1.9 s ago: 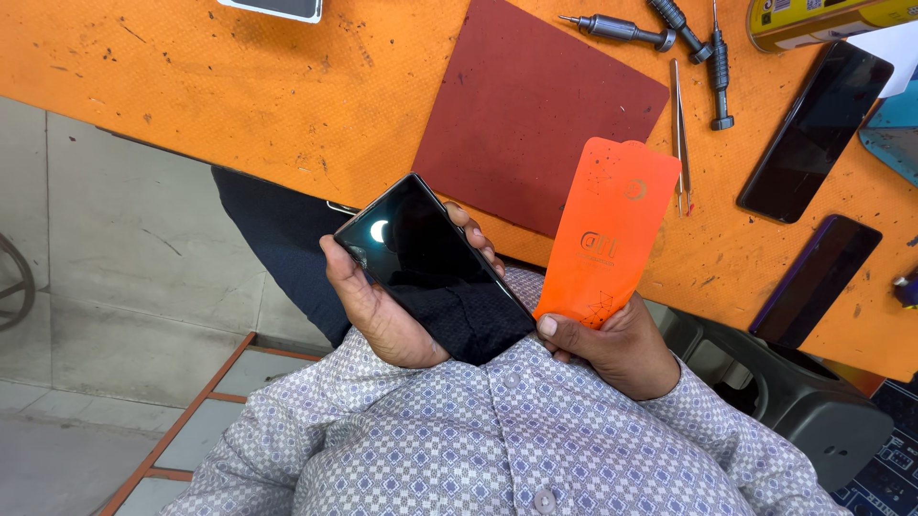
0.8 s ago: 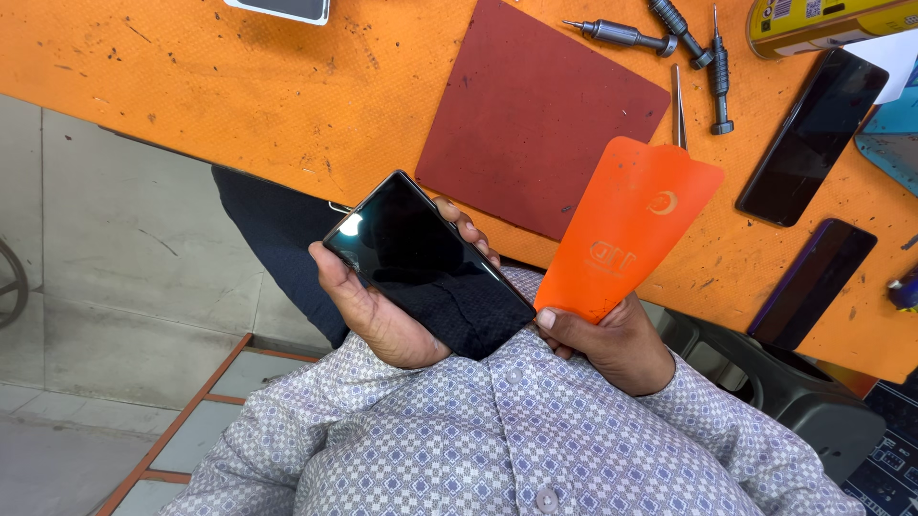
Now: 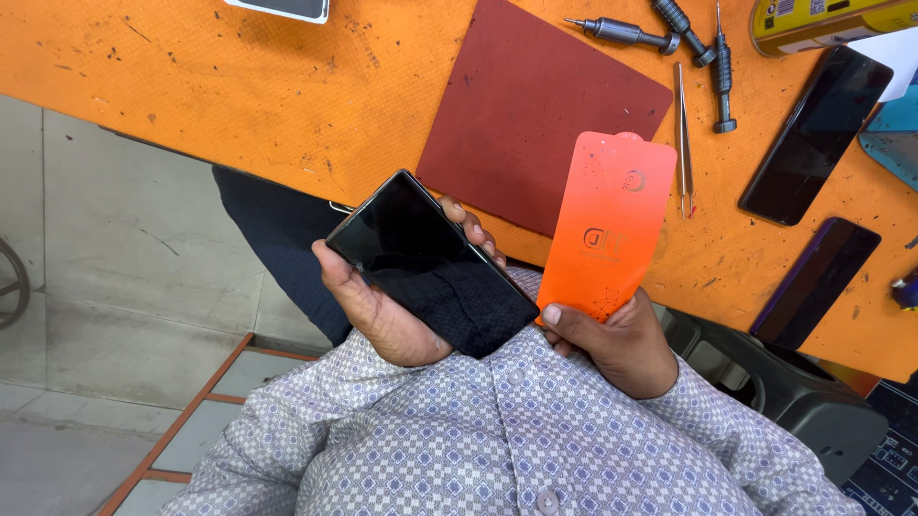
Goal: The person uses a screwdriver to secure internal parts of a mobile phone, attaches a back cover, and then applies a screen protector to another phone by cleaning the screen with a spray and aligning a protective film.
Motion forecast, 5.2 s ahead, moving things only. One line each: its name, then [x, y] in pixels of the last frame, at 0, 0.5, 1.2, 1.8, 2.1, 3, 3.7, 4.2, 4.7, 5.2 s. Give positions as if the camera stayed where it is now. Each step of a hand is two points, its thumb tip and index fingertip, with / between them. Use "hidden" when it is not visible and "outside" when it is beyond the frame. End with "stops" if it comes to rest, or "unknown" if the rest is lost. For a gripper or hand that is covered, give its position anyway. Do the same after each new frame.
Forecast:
black curved-screen smartphone: [433, 265] [438, 264] [431, 235] [381, 179] [386, 168] [405, 187] [452, 252] [445, 254] [438, 252] [437, 256]
orange 11D plastic sheet: [608, 229] [584, 222] [557, 211] [549, 122] [571, 97] [559, 130] [590, 216] [609, 232] [629, 238] [626, 228]
yellow spray can: [835, 23] [835, 23] [835, 23] outside [771, 306] outside [854, 26] stops
left hand: [313, 253]/[414, 188] [322, 242]/[432, 197] [316, 187]/[453, 177] [199, 138]/[369, 75] [213, 127]/[416, 93] [248, 144]/[425, 105] [329, 203]/[470, 180] [323, 224]/[442, 183] [318, 233]/[425, 176] [319, 239]/[424, 181]
right hand: [552, 308]/[550, 308] [549, 312]/[546, 301] [566, 274]/[571, 219] outside [667, 307]/[732, 212] outside [578, 304]/[566, 288] [571, 313]/[565, 306] [563, 307]/[559, 302] [555, 305]/[553, 302]

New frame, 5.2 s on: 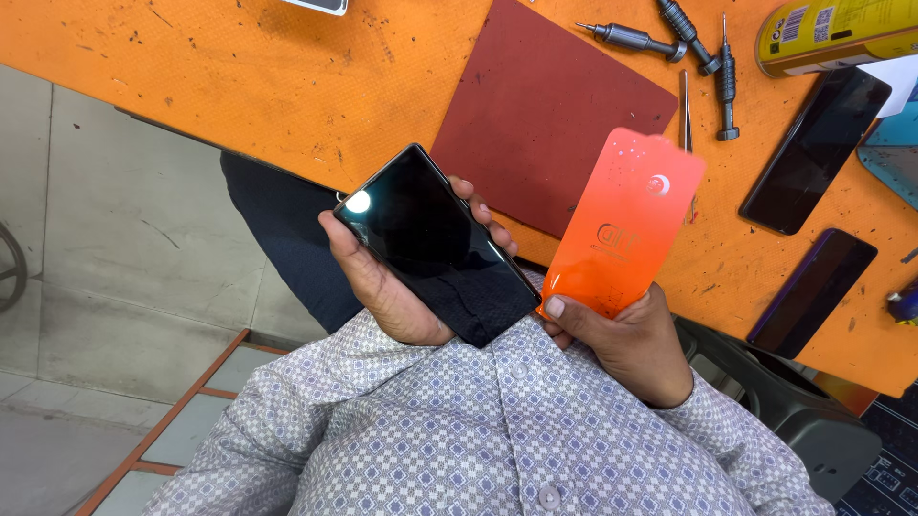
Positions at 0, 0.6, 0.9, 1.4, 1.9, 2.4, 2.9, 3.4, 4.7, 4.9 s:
black curved-screen smartphone: [438, 245] [440, 245] [444, 247] [446, 250] [442, 247] [436, 250] [430, 257] [422, 261] [448, 129] [448, 130]
orange 11D plastic sheet: [622, 226] [641, 225] [615, 223] [594, 213] [611, 212] [617, 213] [615, 218] [607, 217] [653, 116] [652, 115]
left hand: [321, 224]/[428, 171] [321, 220]/[437, 179] [327, 215]/[454, 195] [334, 215]/[466, 195] [324, 220]/[449, 189] [317, 228]/[430, 183] [311, 243]/[415, 186] [297, 267]/[392, 191] [339, 125]/[449, 65] [337, 126]/[446, 63]
right hand: [550, 301]/[549, 298] [554, 301]/[551, 297] [551, 308]/[549, 292] [550, 301]/[544, 286] [546, 293]/[545, 290] [552, 300]/[548, 294] [550, 302]/[546, 299] [545, 293]/[539, 294] [557, 169]/[560, 173] [556, 172]/[558, 177]

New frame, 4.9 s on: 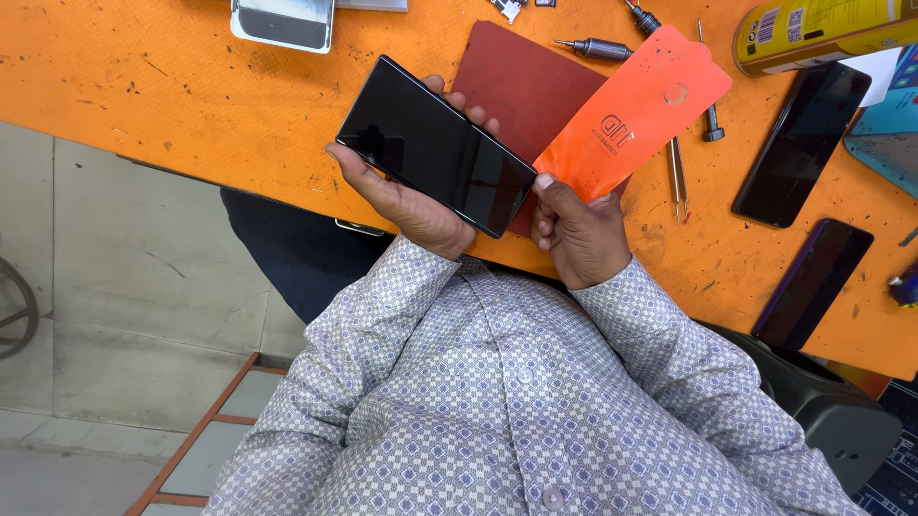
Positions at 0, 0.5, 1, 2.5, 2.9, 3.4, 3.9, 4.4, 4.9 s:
black curved-screen smartphone: [435, 148] [432, 142] [432, 146] [435, 151] [434, 151] [435, 150] [438, 164] [429, 237] [430, 236]
orange 11D plastic sheet: [633, 116] [626, 119] [624, 119] [614, 113] [599, 125] [611, 103] [573, 136] [610, 197] [593, 221]
left hand: [329, 153]/[428, 85] [327, 149]/[427, 83] [323, 154]/[429, 85] [332, 147]/[445, 101] [331, 151]/[438, 94] [329, 147]/[439, 100] [333, 137]/[455, 105] [314, 228]/[433, 178] [313, 228]/[430, 175]
right hand: [545, 178]/[547, 182] [537, 185]/[542, 187] [546, 180]/[544, 179] [544, 183]/[542, 181] [546, 190]/[545, 179] [545, 183]/[543, 177] [540, 212]/[538, 200] [546, 271]/[541, 269] [553, 270]/[545, 264]

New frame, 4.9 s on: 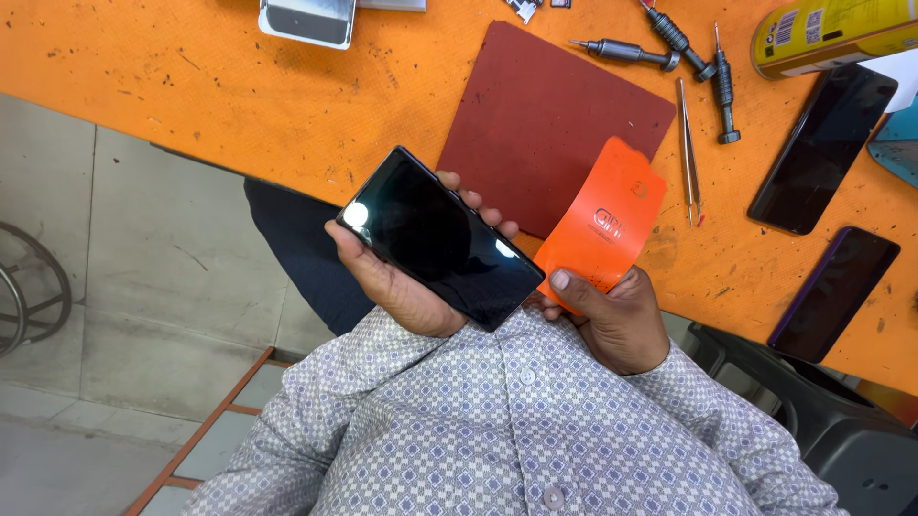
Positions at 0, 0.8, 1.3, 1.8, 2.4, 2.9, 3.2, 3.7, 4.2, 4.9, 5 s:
black curved-screen smartphone: [439, 238] [442, 244] [445, 246] [441, 244] [362, 214] [380, 182] [382, 186] [424, 204] [447, 220] [456, 252] [452, 256]
orange 11D plastic sheet: [601, 226] [624, 225] [618, 228] [597, 224] [584, 195] [578, 158] [579, 158] [589, 192] [593, 208] [597, 232] [605, 232]
yellow spray can: [838, 34] [838, 34] [838, 34] [838, 34] outside [681, 298] [678, 300] outside [867, 50] stops
left hand: [326, 227]/[440, 178] [331, 226]/[448, 185] [335, 220]/[459, 193] [334, 219]/[462, 193] [191, 176]/[345, 170] [227, 140]/[388, 123] [229, 141]/[391, 121] [302, 152]/[442, 123] [335, 171]/[467, 147] [334, 188]/[439, 139] [333, 202]/[428, 143]
right hand: [561, 274]/[553, 268] [551, 279]/[543, 274] [547, 285]/[547, 276] [553, 283]/[540, 256] outside [635, 340]/[664, 249] [635, 335]/[665, 247] outside [608, 258]/[585, 237] [554, 277]/[547, 265] [554, 288]/[547, 278]

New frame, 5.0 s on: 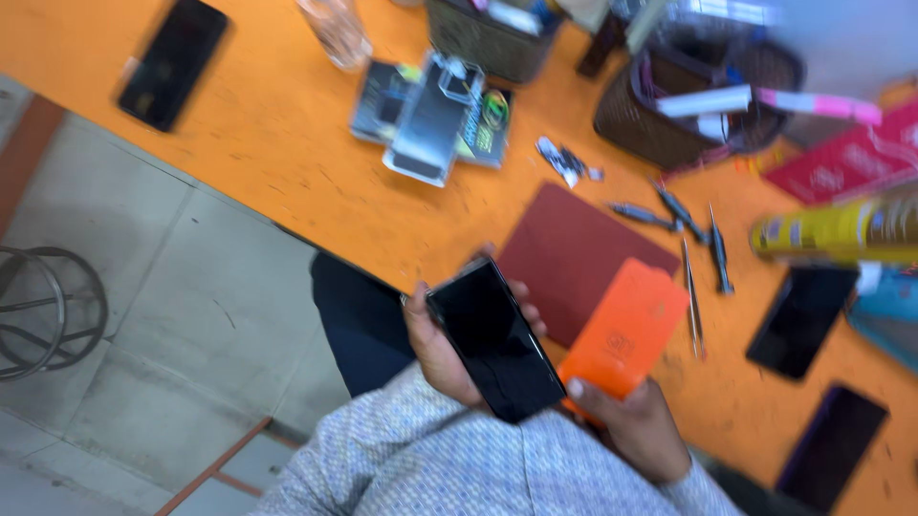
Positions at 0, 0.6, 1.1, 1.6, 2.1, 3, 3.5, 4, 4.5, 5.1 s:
orange 11D plastic sheet: [622, 340] [616, 339] [609, 341] [641, 341] [627, 347] stops
left hand: [411, 283]/[488, 250] [417, 287]/[488, 260] [415, 287]/[489, 259] [405, 289]/[473, 258] [404, 301]/[470, 267] [408, 298]/[473, 265] [410, 298]/[477, 266] [415, 297]/[485, 270] [418, 297]/[488, 269] [421, 293]/[495, 269]

